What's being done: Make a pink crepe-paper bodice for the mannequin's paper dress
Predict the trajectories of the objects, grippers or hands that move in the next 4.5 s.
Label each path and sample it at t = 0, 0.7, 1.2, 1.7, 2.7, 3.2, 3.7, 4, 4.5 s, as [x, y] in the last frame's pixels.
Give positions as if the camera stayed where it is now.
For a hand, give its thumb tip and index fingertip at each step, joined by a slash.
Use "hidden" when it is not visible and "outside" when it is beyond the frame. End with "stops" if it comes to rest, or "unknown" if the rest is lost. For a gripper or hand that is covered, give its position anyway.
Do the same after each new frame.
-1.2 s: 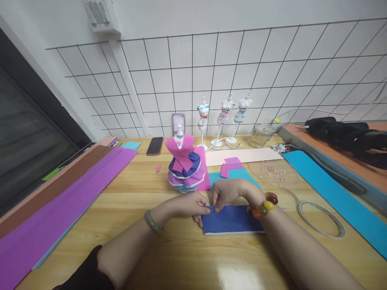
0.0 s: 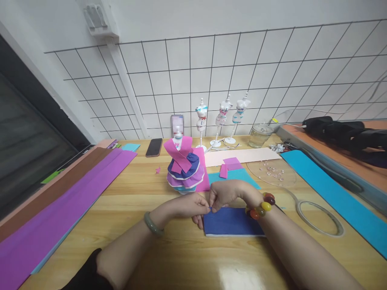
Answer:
small mannequin in tiered paper dress: [184, 166] [184, 166] [184, 166] [191, 173] stops
left hand: [214, 212]/[207, 219] [193, 199]/[175, 204] [184, 163]/[170, 132] [190, 167]/[175, 136] [192, 170]/[178, 135] stops
right hand: [213, 216]/[212, 214] [219, 211]/[217, 211] [203, 160]/[205, 155] [194, 170]/[198, 143] [194, 168]/[204, 140] stops

